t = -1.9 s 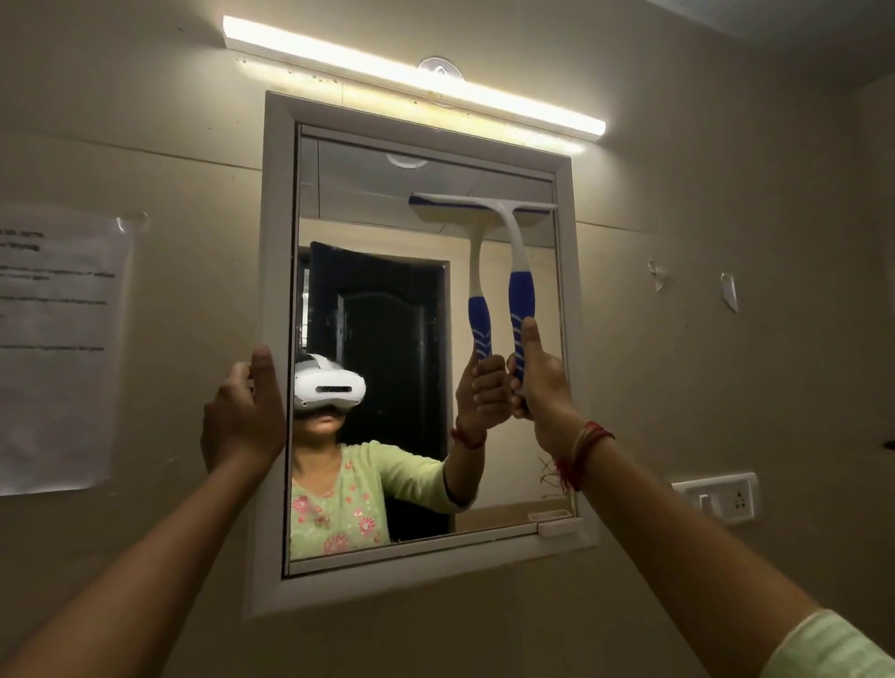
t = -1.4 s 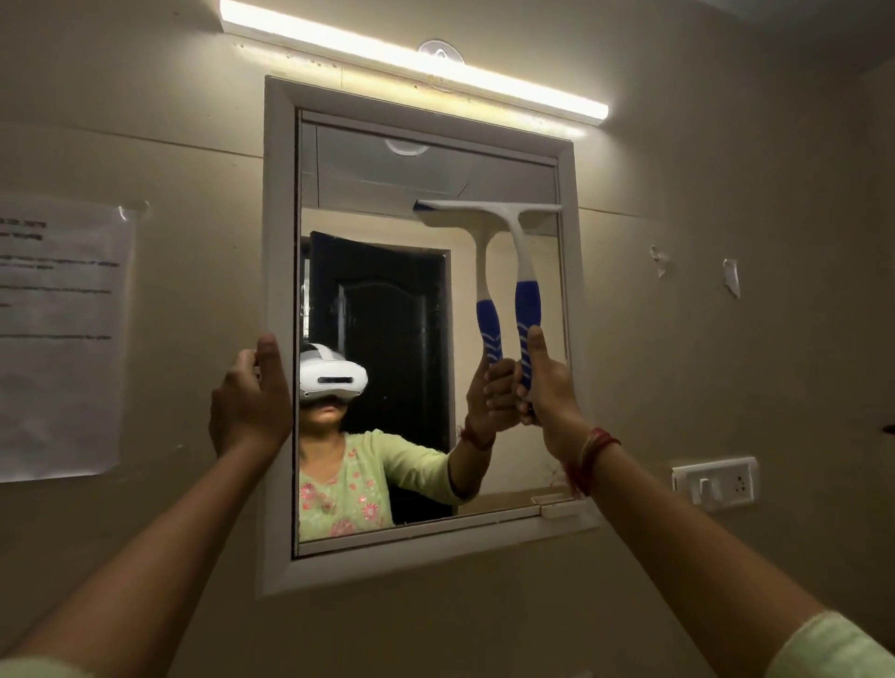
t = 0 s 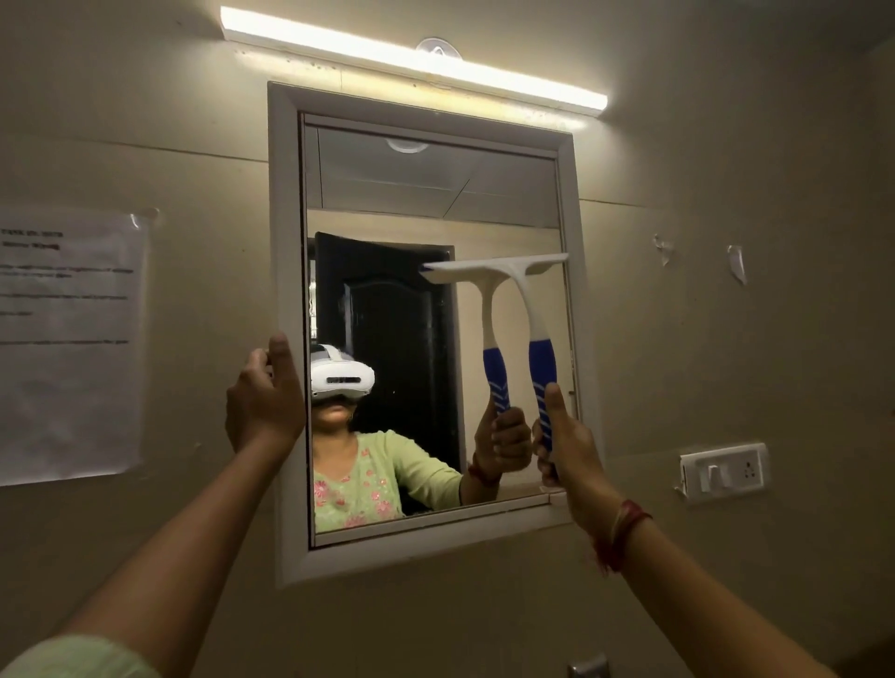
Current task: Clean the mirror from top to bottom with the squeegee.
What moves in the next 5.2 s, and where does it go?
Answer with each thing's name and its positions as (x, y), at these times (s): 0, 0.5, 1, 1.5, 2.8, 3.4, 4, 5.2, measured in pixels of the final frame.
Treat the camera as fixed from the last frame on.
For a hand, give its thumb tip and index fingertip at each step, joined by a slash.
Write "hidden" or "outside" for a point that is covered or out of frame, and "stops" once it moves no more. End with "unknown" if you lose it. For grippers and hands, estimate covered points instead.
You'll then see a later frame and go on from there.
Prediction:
white squeegee with blue handle: (538, 335) (540, 365) (539, 385) (539, 394) (546, 503) (539, 507) (549, 545) (501, 332)
right hand: (548, 384)/(530, 427) (550, 415)/(529, 461) (548, 438)/(526, 489) (550, 451)/(528, 499) (556, 572)/(533, 619) (541, 577)/(512, 630) (560, 621)/outside (527, 416)/(496, 432)

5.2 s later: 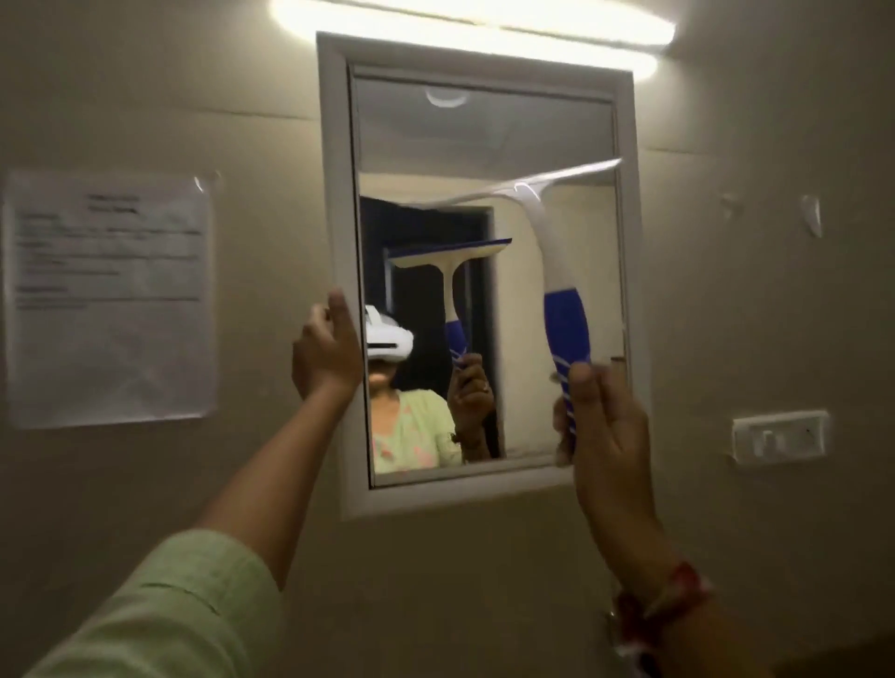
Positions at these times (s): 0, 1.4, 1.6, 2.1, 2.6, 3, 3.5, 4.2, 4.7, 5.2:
white squeegee with blue handle: (559, 284) (460, 166) (463, 186) (464, 255) (468, 335) (472, 406) (477, 477) (478, 567) (529, 483) (546, 163)
right hand: (584, 367)/(552, 383) (464, 211)/(447, 221) (469, 232)/(450, 245) (469, 305)/(444, 329) (466, 395)/(441, 403) (474, 472)/(452, 481) (484, 544)/(464, 579) (482, 647)/outside (528, 557)/(507, 595) (555, 195)/(534, 220)

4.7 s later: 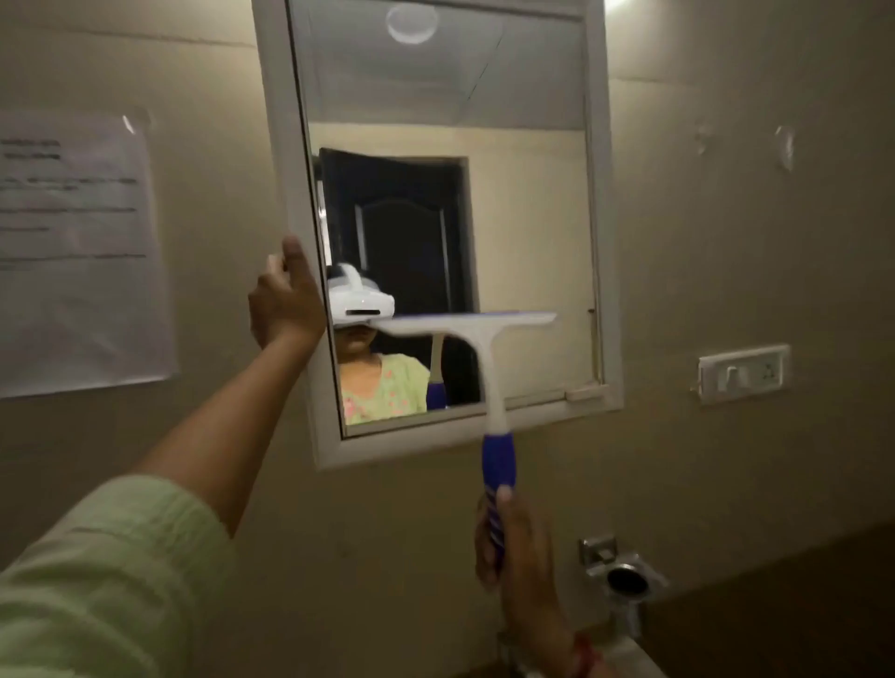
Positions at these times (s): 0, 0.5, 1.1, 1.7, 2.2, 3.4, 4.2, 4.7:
white squeegee with blue handle: (496, 421) (505, 83) (502, 80) (509, 181) (516, 292) (519, 461) (565, 372) (542, 111)
right hand: (495, 488)/(479, 526) (516, 120)/(494, 149) (517, 126)/(490, 156) (518, 223)/(491, 258) (519, 340)/(495, 366) (524, 524)/(516, 560) (563, 440)/(537, 472) (554, 158)/(532, 201)

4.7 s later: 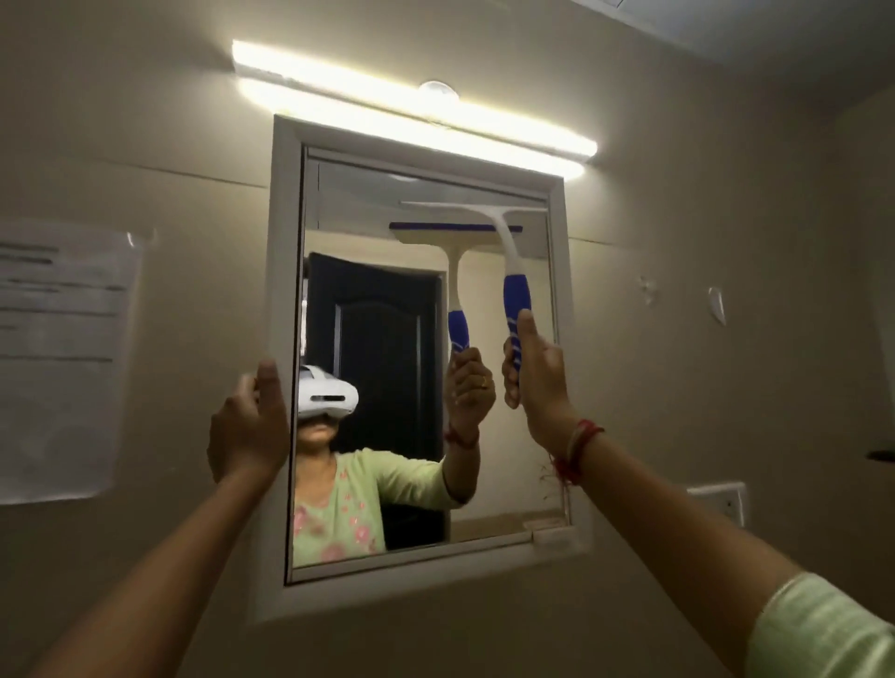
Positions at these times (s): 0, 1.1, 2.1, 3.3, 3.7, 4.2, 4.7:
white squeegee with blue handle: (515, 275) (521, 329) (531, 443) (535, 570) (541, 624) (545, 645) (555, 641)
right hand: (524, 314)/(503, 348) (529, 360)/(509, 421) (540, 487)/(520, 526) (543, 642)/outside outside outside outside

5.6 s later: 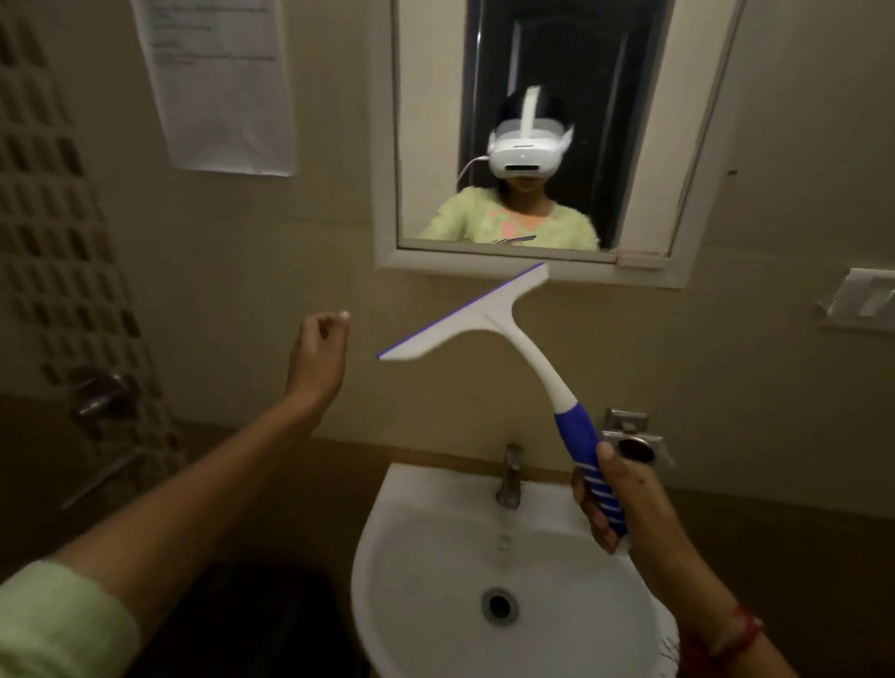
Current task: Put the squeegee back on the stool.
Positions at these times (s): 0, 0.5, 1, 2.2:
white squeegee with blue handle: (552, 384) (392, 509) (257, 584) (219, 623)
left hand: (342, 313)/(340, 324) (234, 546)/(235, 551) outside (158, 656)/(153, 650)
right hand: (597, 448)/(572, 496) (444, 553)/(433, 613) (282, 593)/(263, 632) (223, 659)/(223, 656)

